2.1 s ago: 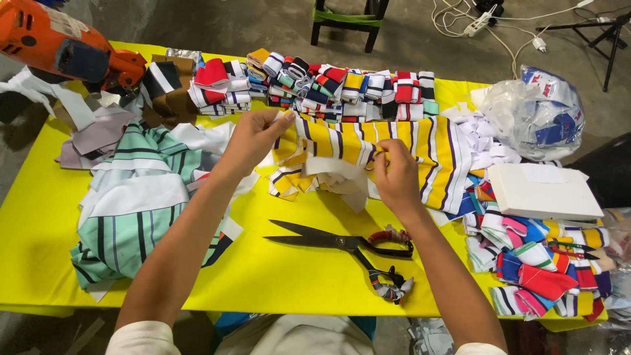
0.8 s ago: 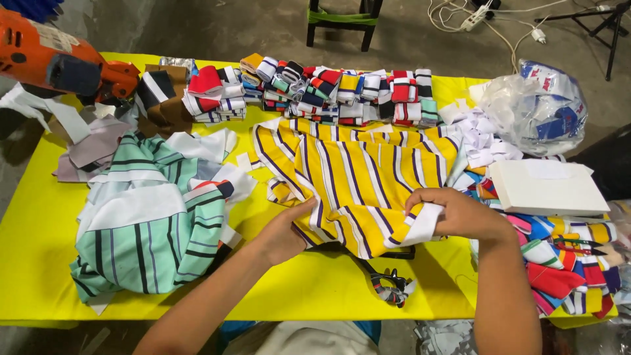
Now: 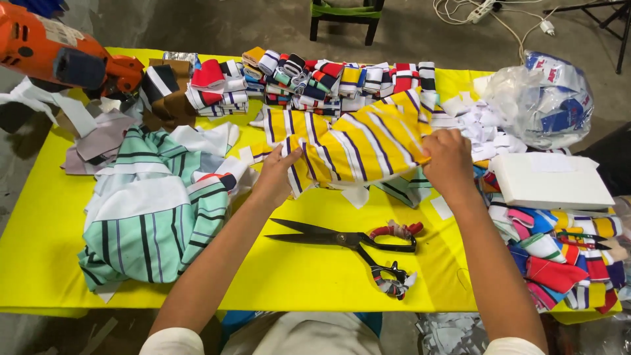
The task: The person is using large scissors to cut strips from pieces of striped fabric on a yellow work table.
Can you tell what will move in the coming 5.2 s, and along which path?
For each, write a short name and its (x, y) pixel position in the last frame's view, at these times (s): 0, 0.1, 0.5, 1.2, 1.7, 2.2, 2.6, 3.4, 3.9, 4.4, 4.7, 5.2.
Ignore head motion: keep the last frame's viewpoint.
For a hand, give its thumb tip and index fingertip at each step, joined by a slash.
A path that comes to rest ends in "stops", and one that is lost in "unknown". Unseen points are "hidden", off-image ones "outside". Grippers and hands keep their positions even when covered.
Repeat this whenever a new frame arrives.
yellow striped fabric: (355, 143) (356, 154) (357, 149) (362, 146) (348, 129) (354, 126) (357, 126) (354, 129) (349, 125) (355, 126) (352, 125) (349, 124)
large black scissors with wrapped handles: (348, 239) (348, 239) (345, 237) (342, 237) (345, 221) (364, 203) (341, 193) (321, 173) (317, 171) (322, 168) stops
left hand: (299, 152)/(285, 144) (296, 151)/(281, 146) (311, 157)/(288, 156) (314, 132)/(288, 104) (302, 133)/(287, 89) (303, 130)/(284, 78) (312, 135)/(294, 80) (303, 104)/(298, 109) (298, 95)/(299, 100) (321, 115)/(307, 103) (304, 102)/(307, 100) (289, 99)/(302, 97)
right hand: (430, 157)/(428, 149) (423, 182)/(419, 160) (386, 280)/(376, 249) (386, 280)/(379, 245) (395, 245)/(384, 236) (384, 231)/(374, 251) (368, 252)/(352, 242) (330, 228)/(331, 221) (327, 228)/(328, 222) (326, 231)/(327, 222) (324, 230)/(327, 229) (331, 224)/(330, 222)

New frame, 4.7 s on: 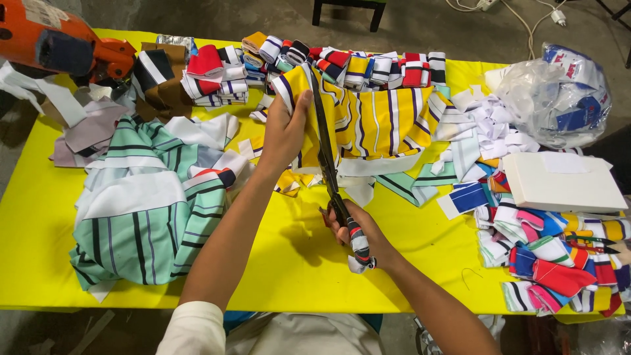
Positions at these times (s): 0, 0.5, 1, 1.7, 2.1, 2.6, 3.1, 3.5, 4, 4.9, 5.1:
large black scissors with wrapped handles: (331, 182) (332, 184) (333, 185) (334, 185) (334, 185) (340, 186) (341, 187) (342, 187) (342, 187) (348, 236) (343, 237)
left hand: (309, 94)/(311, 91) (293, 90)/(307, 88) (296, 91)/(305, 83) (296, 93)/(302, 79) (296, 93)/(300, 76) (311, 101)/(318, 87) (317, 103)/(325, 90) (318, 104)/(325, 90) (318, 104)/(323, 90) (281, 89)/(291, 80) (278, 91)/(273, 78)
right hand: (326, 230)/(330, 228) (334, 224)/(333, 221) (329, 227)/(332, 222) (331, 225)/(335, 227) (332, 224)/(335, 230) (338, 224)/(339, 229) (338, 225)/(342, 228) (337, 223)/(341, 229) (337, 224)/(341, 230) (378, 279)/(376, 243) (376, 271)/(371, 238)

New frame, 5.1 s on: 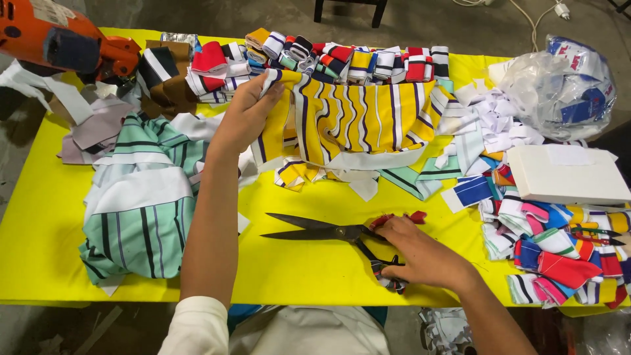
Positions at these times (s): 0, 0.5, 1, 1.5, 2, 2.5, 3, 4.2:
yellow striped fabric: (353, 120) (346, 134) (357, 177) (354, 191) (364, 132) stops
left hand: (282, 88)/(276, 76) (276, 126)/(281, 119) (304, 200)/(303, 204) (287, 183)/(280, 193) (298, 142)/(304, 141) (295, 138)/(299, 132) (304, 143)/(310, 137) (300, 135)/(293, 122)
right hand: (380, 264)/(375, 233) (400, 144)/(394, 141) (432, 214)/(424, 211) (432, 206)/(413, 183) (413, 159)/(412, 141) (407, 163)/(401, 145) (401, 160)/(398, 140) (385, 263)/(374, 234)

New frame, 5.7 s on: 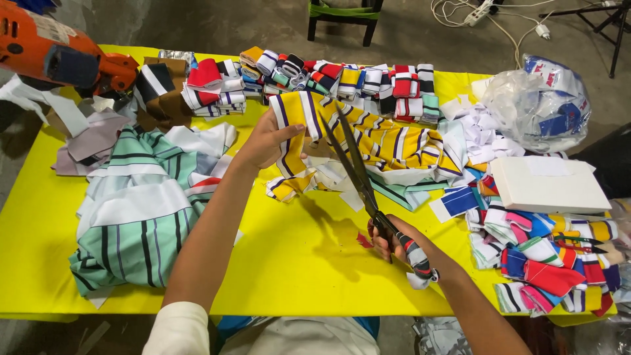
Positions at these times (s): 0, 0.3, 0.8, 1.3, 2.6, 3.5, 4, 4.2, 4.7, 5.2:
yellow striped fabric: (367, 136) (369, 135) (366, 134) (365, 134) (360, 134) (353, 132) (349, 130) (344, 133) stops
large black scissors with wrapped handles: (368, 197) (363, 207) (358, 208) (351, 195) (336, 182) stops
left hand: (305, 129)/(301, 109) (316, 126)/(313, 104) (317, 124)/(309, 103) (321, 134)/(318, 110) (307, 96)/(301, 95) (287, 96)/(299, 101) (309, 103)/(298, 82) (300, 101)/(290, 80) (320, 108)/(306, 84) (303, 99)/(294, 80)
right hand: (391, 253)/(371, 235) (377, 231)/(364, 241) (375, 259)/(359, 247) (359, 240)/(351, 229) (340, 211)/(336, 208) (336, 212)/(332, 214) (332, 239)/(335, 217) (335, 240)/(337, 216) (333, 241)/(338, 216) (340, 235)/(339, 211)

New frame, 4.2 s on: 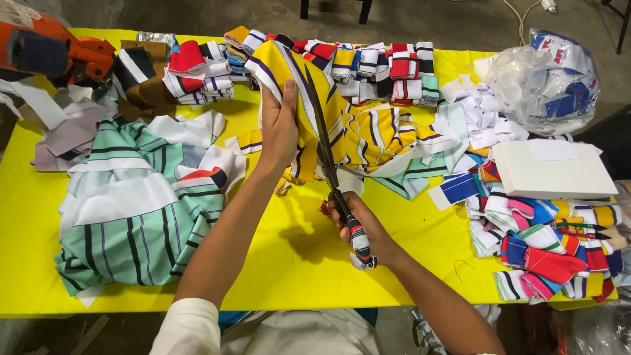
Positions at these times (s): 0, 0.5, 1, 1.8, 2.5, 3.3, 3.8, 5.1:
yellow striped fabric: (337, 120) (338, 120) (335, 119) (332, 119) (332, 118) (333, 119) (334, 120) (319, 126)
large black scissors with wrapped handles: (330, 176) (332, 175) (332, 176) (331, 175) (330, 174) (331, 177) (331, 178) (344, 228)
left hand: (289, 87)/(278, 64) (311, 94)/(295, 68) (291, 85)/(281, 63) (285, 83)/(277, 60) (282, 79)/(276, 60) (282, 79)/(273, 58) (282, 80)/(274, 58) (291, 84)/(270, 58)
right hand: (330, 234)/(332, 208) (329, 234)/(334, 208) (336, 229)/(335, 202) (336, 221)/(336, 207) (339, 218)/(335, 215) (339, 220)/(337, 220) (337, 221)/(338, 222) (383, 255)/(372, 220)

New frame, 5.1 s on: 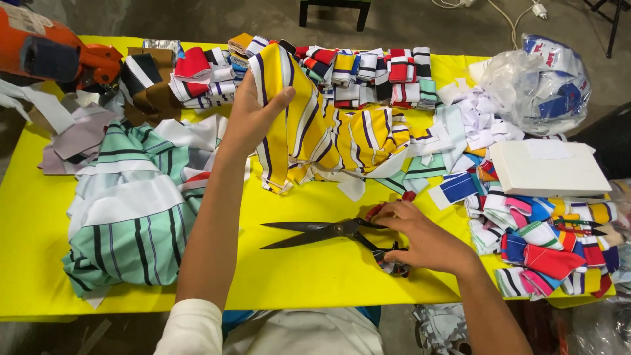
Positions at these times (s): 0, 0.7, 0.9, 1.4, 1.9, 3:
yellow striped fabric: (320, 128) (319, 149) (318, 151) (317, 153) (322, 156) (333, 152)
left hand: (294, 88)/(273, 64) (259, 145)/(256, 142) (257, 147)/(253, 143) (266, 151)/(258, 142) (273, 149)/(263, 144) (306, 160)/(286, 167)
right hand: (383, 254)/(372, 220) (382, 146)/(379, 136) (353, 161)/(360, 148) (352, 161)/(359, 150) (353, 162)/(358, 151) (357, 160)/(359, 152)

